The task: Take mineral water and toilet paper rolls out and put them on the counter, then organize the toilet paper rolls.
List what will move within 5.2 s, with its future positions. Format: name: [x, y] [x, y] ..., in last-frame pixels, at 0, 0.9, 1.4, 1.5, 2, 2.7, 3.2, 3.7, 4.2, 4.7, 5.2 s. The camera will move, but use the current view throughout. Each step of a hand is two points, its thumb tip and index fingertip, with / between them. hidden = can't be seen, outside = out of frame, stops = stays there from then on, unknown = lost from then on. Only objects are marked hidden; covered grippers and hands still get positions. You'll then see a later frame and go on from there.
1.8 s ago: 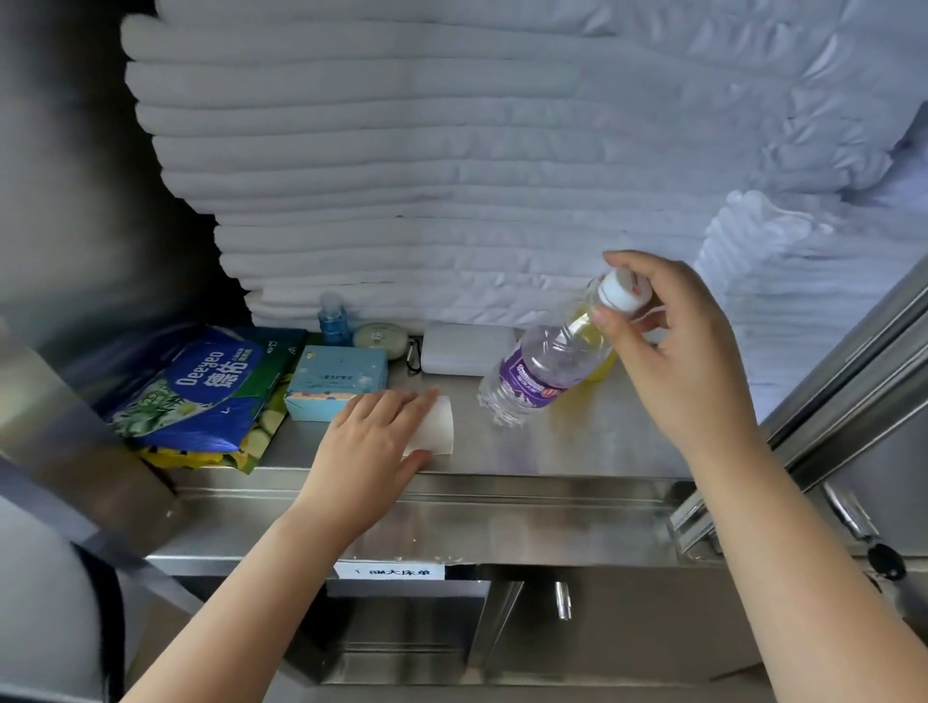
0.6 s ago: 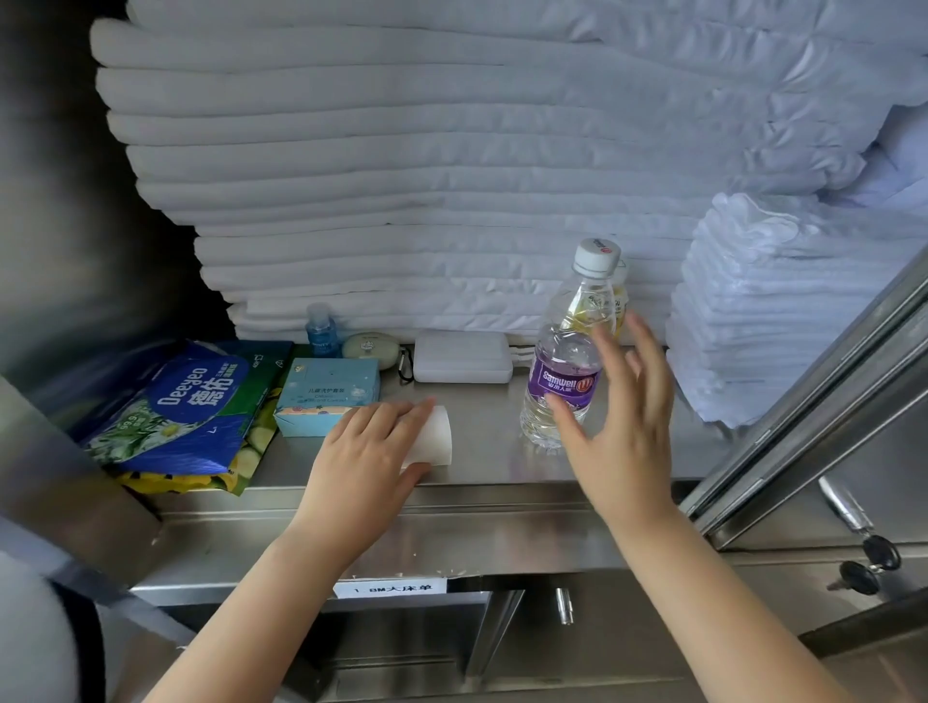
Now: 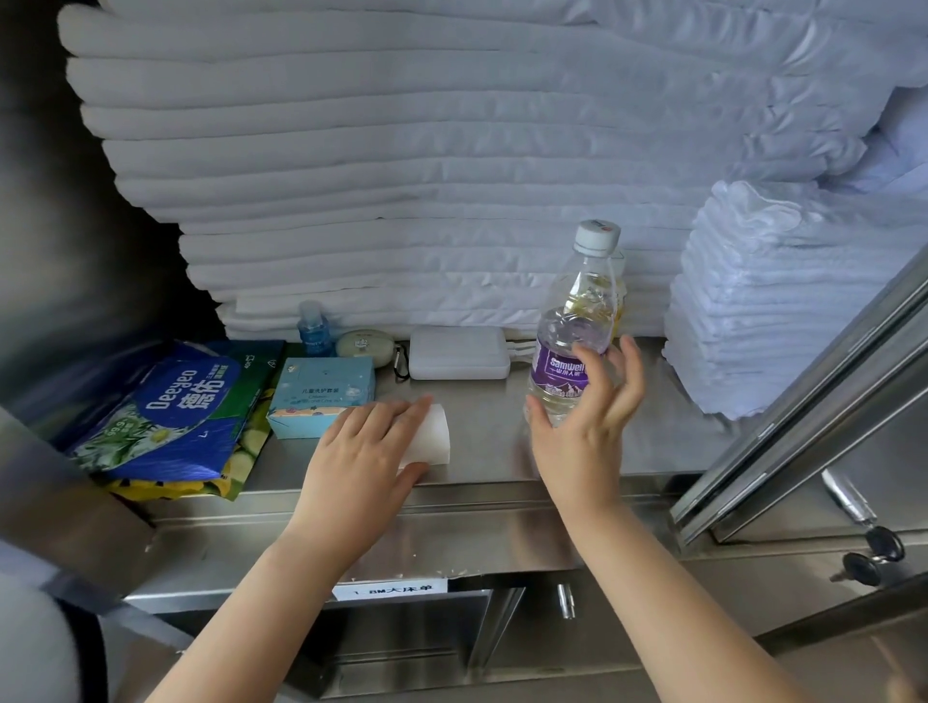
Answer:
clear water bottle with purple label: [576, 333] [650, 328] [656, 319] [657, 316] [655, 303] [656, 295] stops
white toilet paper roll: [422, 435] [422, 435] [422, 435] [422, 435] [422, 435] [422, 435] [479, 398] [496, 388] [472, 403] [483, 403] [480, 395]
left hand: [418, 471]/[417, 401] [414, 472]/[415, 405] [415, 473]/[416, 404] [416, 472]/[417, 403] [416, 473]/[417, 403] [422, 468]/[427, 399] [501, 417]/[478, 336] [518, 399]/[508, 337] [492, 406]/[476, 362] [521, 394]/[489, 366] [516, 387]/[487, 378]
right hand: [532, 392]/[573, 348] [608, 410]/[628, 369] [615, 400]/[623, 359] [619, 397]/[625, 358] [613, 381]/[618, 336] [576, 407]/[587, 365] [518, 421]/[513, 396] [525, 382]/[517, 367] [521, 372]/[522, 370] [532, 374]/[534, 372] [552, 370]/[551, 364]

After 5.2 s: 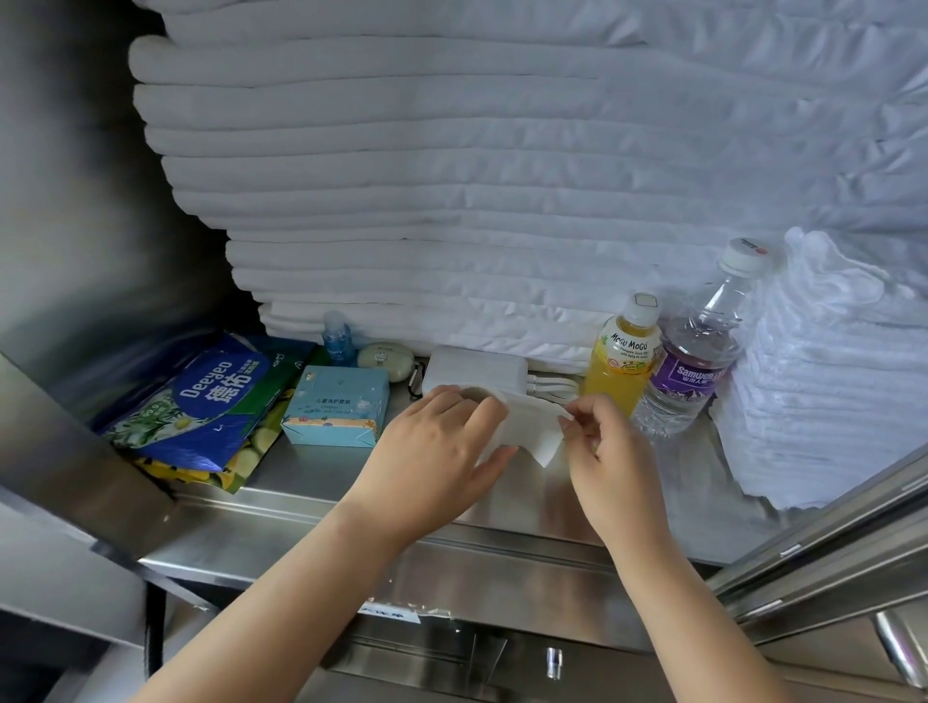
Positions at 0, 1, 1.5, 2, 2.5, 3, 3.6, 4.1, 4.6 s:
left hand: [506, 437]/[482, 419] [487, 402]/[459, 430] [503, 447]/[477, 411] [505, 442]/[478, 408] [504, 442]/[480, 405] [471, 402]/[459, 410] [497, 409]/[469, 424] [502, 427]/[470, 420] [477, 424]/[463, 419]
right hand: [559, 419]/[556, 414] [567, 430]/[568, 430] [582, 429]/[580, 432] [594, 432]/[598, 440] [596, 428]/[593, 432] [540, 465]/[539, 472] [492, 479]/[485, 472] [504, 483]/[477, 454] [522, 467]/[488, 430]

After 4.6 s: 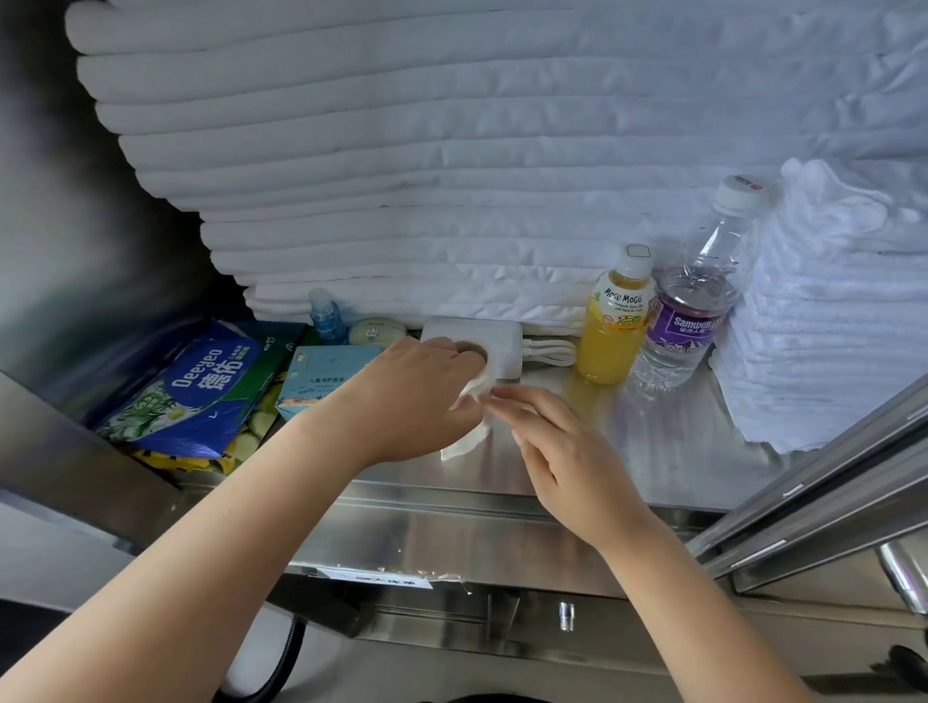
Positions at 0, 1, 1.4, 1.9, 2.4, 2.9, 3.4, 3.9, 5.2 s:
left hand: [471, 392]/[457, 388] [477, 380]/[471, 361] [477, 386]/[479, 358] [480, 390]/[479, 382] [465, 383]/[496, 352] [479, 381]/[498, 352] [433, 354]/[458, 323] [413, 382]/[426, 364] [447, 424]/[449, 372]
right hand: [520, 432]/[483, 396] [475, 430]/[494, 390] [454, 420]/[499, 388] [462, 426]/[486, 372] [461, 421]/[482, 369] [461, 436]/[483, 381] [490, 419]/[506, 366] [498, 404]/[497, 376] [497, 381]/[495, 363]

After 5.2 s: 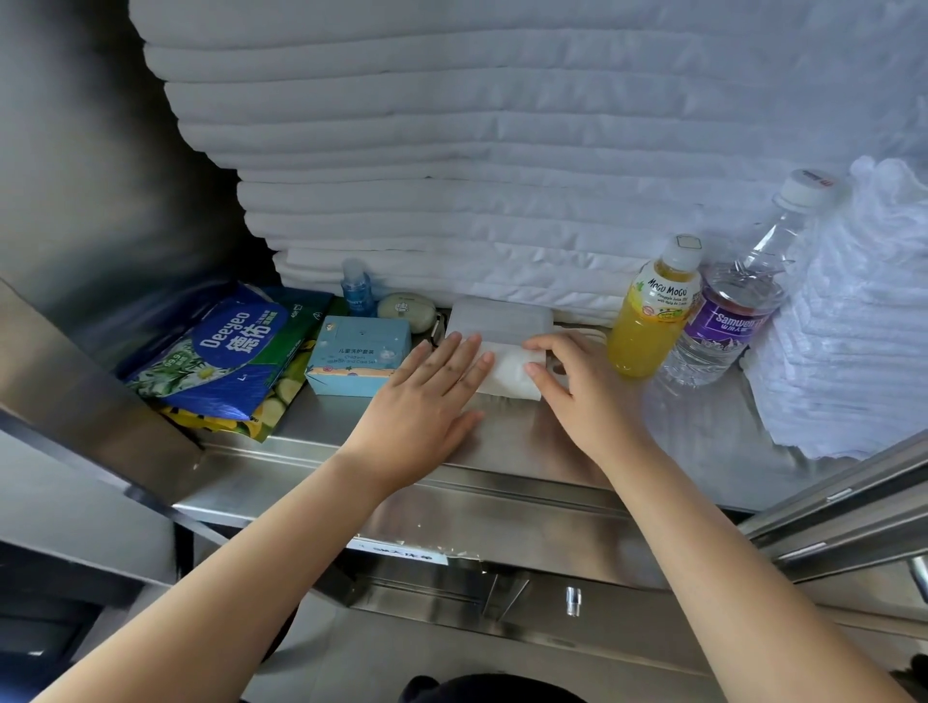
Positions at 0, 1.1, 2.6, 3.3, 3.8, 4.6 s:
white toilet paper roll: [502, 371] [445, 338] [428, 334] [423, 335] [423, 335] hidden
left hand: [477, 403]/[481, 352] [422, 328]/[462, 282] [396, 342]/[385, 296] [473, 423]/[481, 394] outside/[826, 652] unknown
right hand: [529, 364]/[528, 346] [452, 380]/[478, 338] [432, 366]/[452, 342] [514, 436]/[530, 407] outside/[844, 660] unknown

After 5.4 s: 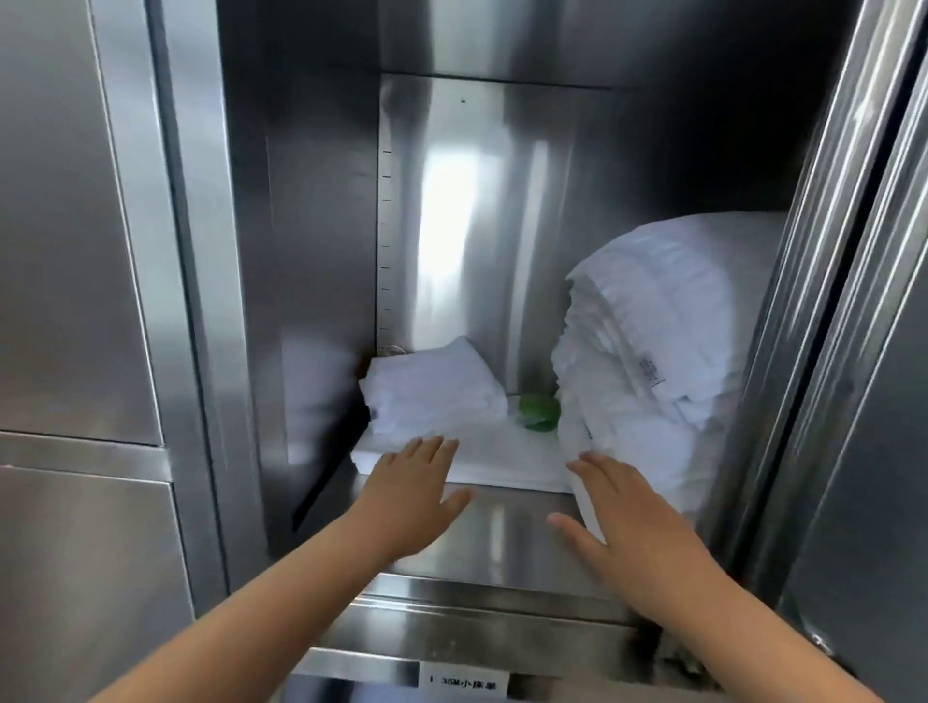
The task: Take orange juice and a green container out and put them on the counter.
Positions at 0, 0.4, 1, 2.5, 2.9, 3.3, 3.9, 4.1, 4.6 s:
orange juice bottle: [397, 351] [397, 351] [397, 351] [398, 351] [437, 344] [433, 348] [437, 349] [437, 356] [447, 378]
round green container in plastic wrap: [538, 412] [538, 412] [538, 412] [538, 412] [538, 412] [538, 412] [546, 408] [543, 413] [517, 432]
left hand: [472, 482]/[455, 429] [449, 410]/[432, 379] [430, 372]/[423, 355] [402, 354]/[386, 341] [449, 354]/[431, 328] [442, 349]/[433, 342] [452, 364]/[421, 336] [454, 372]/[424, 346] [463, 406]/[426, 368]
right hand: [549, 505]/[564, 442] [487, 426]/[505, 404] [454, 368]/[458, 349] [449, 366]/[450, 350] [449, 367]/[451, 352] [474, 362]/[474, 358] [511, 408]/[518, 391] [512, 412]/[516, 393] [493, 438]/[509, 406]

